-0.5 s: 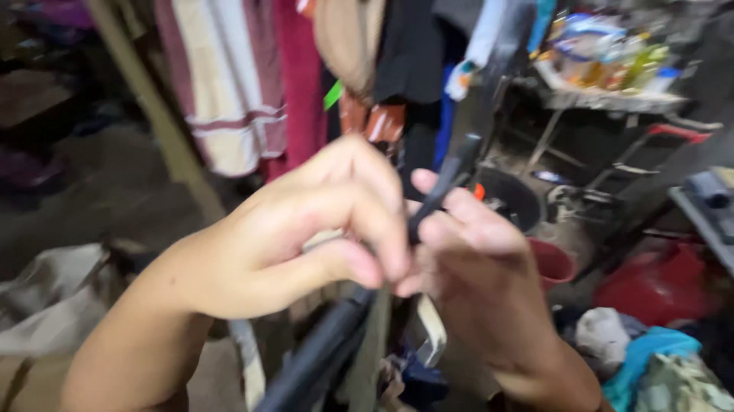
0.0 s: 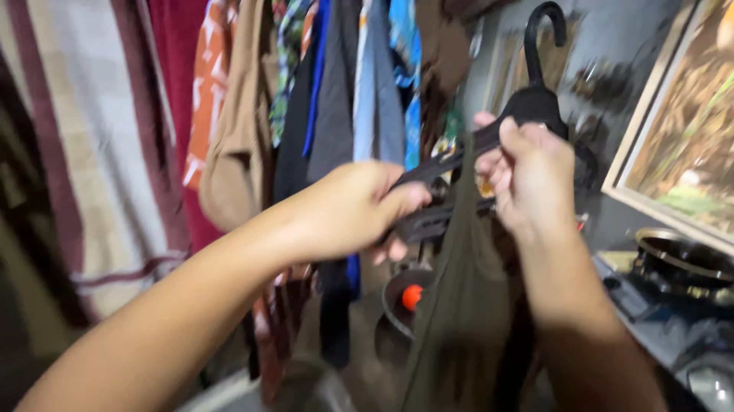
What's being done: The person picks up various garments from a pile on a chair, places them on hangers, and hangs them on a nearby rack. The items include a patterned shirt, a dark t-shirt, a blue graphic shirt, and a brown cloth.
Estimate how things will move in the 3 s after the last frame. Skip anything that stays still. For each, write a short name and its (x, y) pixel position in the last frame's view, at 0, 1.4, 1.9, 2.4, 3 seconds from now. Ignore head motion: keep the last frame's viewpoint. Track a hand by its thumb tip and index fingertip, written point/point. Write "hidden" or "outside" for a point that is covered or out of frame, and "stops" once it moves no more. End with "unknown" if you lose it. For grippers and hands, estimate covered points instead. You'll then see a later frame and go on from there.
black plastic hanger: (522, 120) (468, 12) hidden hidden hidden
dark olive sleeveless top: (464, 315) (433, 176) (492, 131) hidden hidden
left hand: (420, 193)/(418, 205) (468, 62)/(447, 15) (472, 175)/(477, 145) (500, 326)/(511, 314) outside
right hand: (509, 118)/(501, 135) (467, 23)/(454, 20) (495, 175)/(480, 153) (539, 378)/(514, 348) outside

